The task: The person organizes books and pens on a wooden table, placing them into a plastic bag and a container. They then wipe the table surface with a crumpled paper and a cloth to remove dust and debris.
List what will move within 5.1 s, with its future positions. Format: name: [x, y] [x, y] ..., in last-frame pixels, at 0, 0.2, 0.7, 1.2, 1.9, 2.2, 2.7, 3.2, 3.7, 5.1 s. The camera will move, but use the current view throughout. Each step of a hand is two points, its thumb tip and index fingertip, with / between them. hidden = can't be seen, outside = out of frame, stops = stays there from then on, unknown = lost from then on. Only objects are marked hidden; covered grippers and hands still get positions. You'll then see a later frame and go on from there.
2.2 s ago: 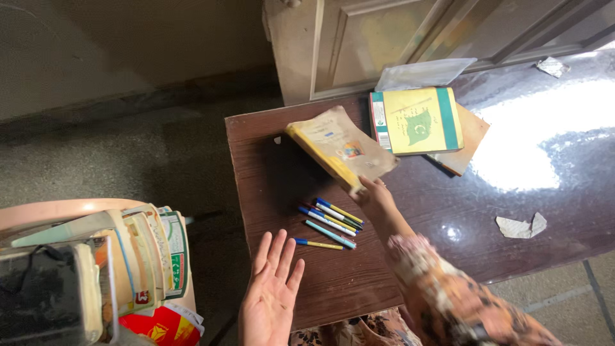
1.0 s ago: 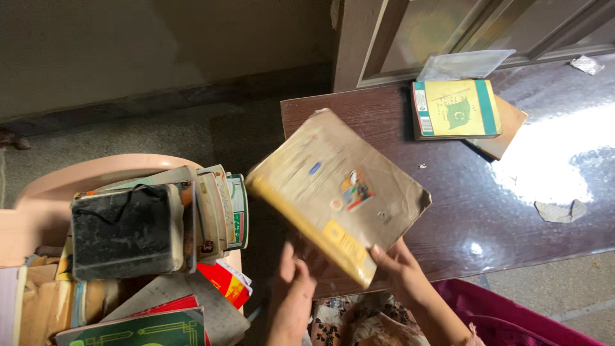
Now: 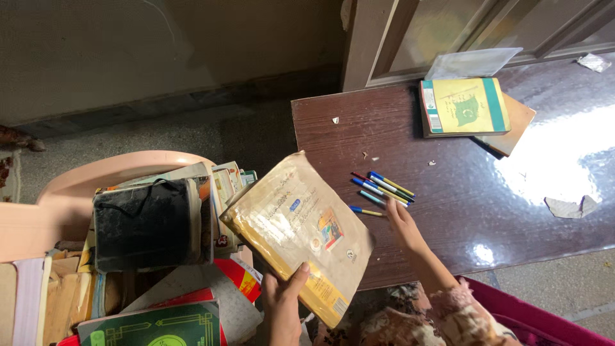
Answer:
tan book with yellow spine: [298, 235] [295, 236] [277, 231] [143, 232] [138, 230] stops
yellow and green book with flag: [464, 106] [464, 106] [464, 106] [464, 106] [464, 106] [464, 106] [464, 106] [464, 106] [461, 106] [372, 209]
left hand: [303, 264]/[292, 256] [297, 267]/[288, 254] [271, 274]/[267, 253] [189, 342]/[169, 327] [238, 253]/[256, 221] [332, 215]/[355, 191] [399, 174]/[421, 153] [417, 155]/[428, 142] [402, 150]/[427, 132] [354, 251]/[340, 234]
right hand: [390, 200]/[382, 201] [373, 226]/[353, 236] [341, 238]/[335, 228] [178, 222]/[177, 217] [419, 208]/[385, 190] [496, 200]/[469, 177] [525, 188]/[503, 170] [470, 156]/[455, 158] [452, 134]/[439, 134] [441, 217]/[416, 199]

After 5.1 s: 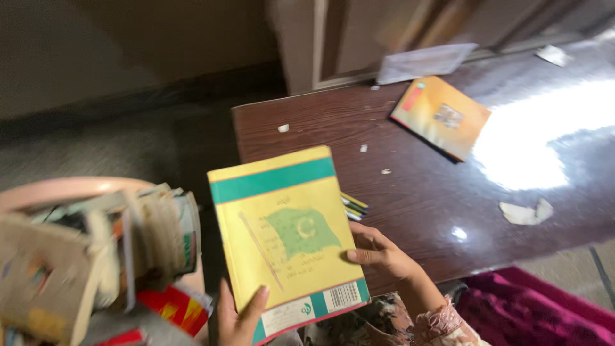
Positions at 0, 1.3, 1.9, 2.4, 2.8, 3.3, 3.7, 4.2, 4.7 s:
yellow and green book with flag: [286, 240] [47, 278] stops
orange book: [442, 117] [442, 117] [442, 117] [442, 117] [444, 115] [438, 113] [448, 122] [389, 180] [289, 264]
left hand: [265, 289]/[257, 266] outside/[104, 308] [242, 262]/[261, 233] [330, 213]/[346, 193] [355, 192]/[367, 176] [354, 197]/[363, 179] [331, 217]/[341, 196] [270, 261]/[269, 234] [228, 309]/[215, 275]
right hand: [349, 252]/[334, 226] [218, 234]/[193, 229] [422, 191]/[400, 177] [466, 176]/[452, 176] [464, 156]/[456, 157] [440, 147]/[444, 138] [453, 169]/[458, 149] [423, 236]/[423, 202] [372, 269]/[363, 227]

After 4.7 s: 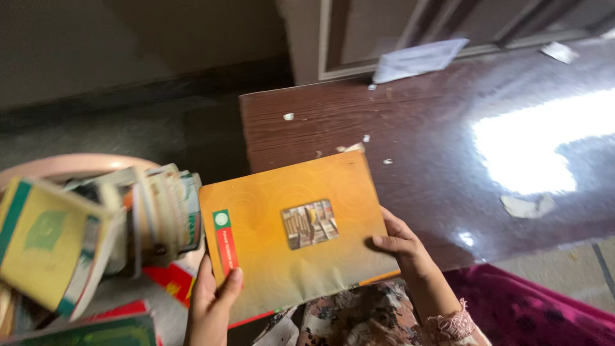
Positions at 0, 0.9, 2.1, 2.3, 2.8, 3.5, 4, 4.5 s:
orange book: [298, 234] [22, 272] stops
translucent zipper pouch: [418, 61] [418, 61] [418, 61] [419, 58] [385, 136] [311, 259] [277, 287] [284, 271]
left hand: [238, 272]/[226, 241] [139, 267]/[140, 253] [324, 175]/[331, 160] [321, 180]/[325, 166] [326, 201]/[317, 193] [296, 274]/[296, 265] [285, 277]/[283, 283] [245, 296]/[252, 283]
right hand: [377, 242]/[369, 206] [340, 220]/[316, 208] [400, 87]/[402, 59] [404, 83]/[400, 64] [401, 125]/[397, 116] [324, 225]/[320, 223] [276, 315]/[271, 271] [324, 255]/[313, 251]

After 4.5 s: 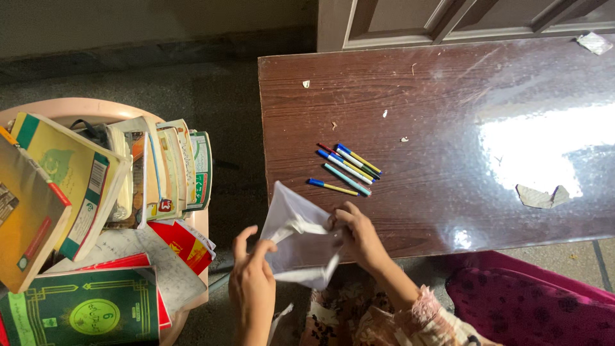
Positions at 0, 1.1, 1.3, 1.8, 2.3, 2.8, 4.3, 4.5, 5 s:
translucent zipper pouch: [300, 238] [291, 250] [284, 245] [286, 239] [289, 229] [291, 223] [289, 228] [290, 227] [303, 220]
yellow pen with blue cap: [332, 187] [332, 187] [332, 187] [342, 192] [313, 206] [294, 218] [282, 211] [283, 214] hidden
light blue pen: [347, 179] [347, 179] [347, 179] [347, 179] [347, 179] [347, 179] [352, 199] [346, 185] [316, 197]
left hand: [259, 261]/[267, 248] [280, 256]/[266, 222] [280, 257]/[269, 225] [281, 254]/[273, 227] [287, 255]/[276, 228] [292, 253]/[275, 213] [299, 248]/[273, 212] [295, 253]/[278, 217] [293, 247]/[279, 206]
right hand: [340, 226]/[330, 221] [326, 211]/[329, 197] [325, 219]/[328, 200] [342, 209]/[343, 200] [306, 214]/[316, 184] [305, 226]/[307, 196] [335, 216]/[338, 202] [330, 204]/[326, 196] [312, 228]/[307, 210]

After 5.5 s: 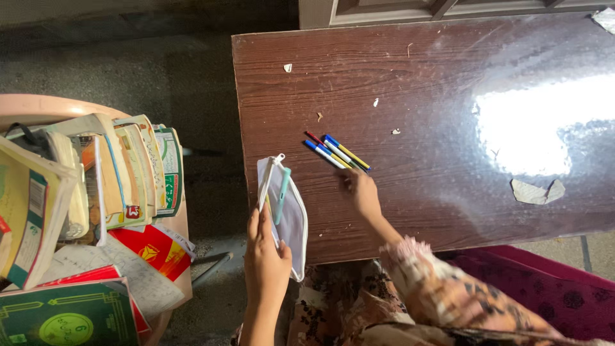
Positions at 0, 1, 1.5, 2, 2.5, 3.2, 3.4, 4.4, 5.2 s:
translucent zipper pouch: [284, 216] [289, 212] [299, 210] [297, 213] [300, 211] [297, 222] [298, 220] [302, 214] [297, 221]
light blue pen: [282, 195] [281, 185] [297, 191] [294, 190] [298, 187] [293, 198] [297, 203] [292, 180] [292, 189]
white pen with blue cap: [329, 158] [343, 163] [288, 212] [290, 205] [293, 204] [287, 212] [288, 210] [288, 199] [290, 216]
yellow pen with blue cap: [337, 159] [337, 159] [337, 159] [337, 159] [343, 168] [345, 202] [316, 208] [306, 197] [301, 213]
white marker with black cap: [344, 157] [344, 157] [344, 157] [344, 157] [344, 157] [344, 157] [344, 157] [343, 161] [297, 229]
left hand: [280, 242]/[261, 203] [289, 241]/[269, 197] [293, 249]/[277, 203] [292, 241]/[278, 200] [296, 239]/[280, 198] [296, 254]/[281, 205] [297, 252]/[284, 208] [299, 241]/[283, 201] [296, 257]/[281, 211]
right hand: [341, 180]/[338, 173] [321, 191]/[325, 184] [305, 235]/[306, 225] [346, 190]/[349, 173] [351, 201]/[350, 185] [318, 222]/[341, 174] [309, 236]/[312, 196] [347, 181]/[353, 175] [301, 234]/[310, 216]

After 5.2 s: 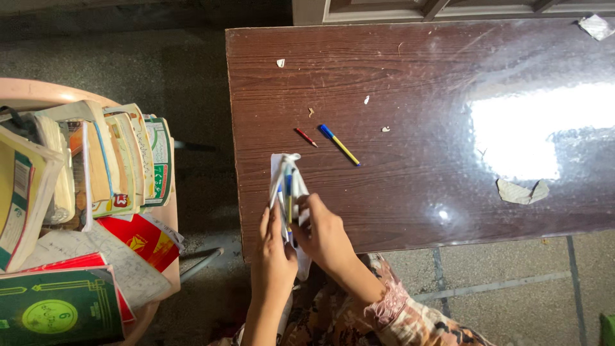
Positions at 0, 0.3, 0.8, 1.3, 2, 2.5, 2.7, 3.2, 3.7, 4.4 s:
translucent zipper pouch: [289, 211] [291, 216] [283, 218] [280, 215] [291, 217] [281, 222] [277, 222] [268, 222] [269, 226] [274, 228]
light blue pen: [285, 179] [284, 182] [273, 183] [269, 179] hidden hidden hidden hidden hidden hidden
yellow pen with blue cap: [289, 198] [290, 208] [277, 208] [269, 208] [284, 218] [265, 226] [258, 221] [247, 222] [247, 230] [255, 237]
white marker with black cap: [287, 217] [285, 228] [275, 223] [268, 221] [271, 235] [273, 245] [269, 244] [259, 244] [261, 251] hidden
yellow pen with blue cap: [339, 144] [339, 144] [339, 144] [351, 181] [274, 248] [261, 225] [252, 219] [238, 219] [236, 230] [247, 245]
short red pencil: [306, 137] [306, 137] [306, 137] [306, 137] [306, 137] [306, 137] [306, 137] [312, 160] [321, 180] hidden
left hand: [287, 247]/[274, 201] [283, 247]/[269, 203] [275, 245]/[259, 206] [273, 244]/[254, 203] [277, 251]/[264, 208] [271, 252]/[256, 210] [268, 249]/[250, 209] [262, 251]/[241, 210] [263, 256]/[242, 215] [274, 260]/[248, 215]
right hand: [292, 224]/[301, 206] [310, 222]/[306, 212] [335, 171]/[343, 150] [358, 197]/[359, 194] [294, 249]/[291, 233] [319, 170]/[322, 151] [304, 163]/[310, 140] [314, 193]/[321, 172] [325, 205]/[329, 188] [290, 250]/[284, 221]

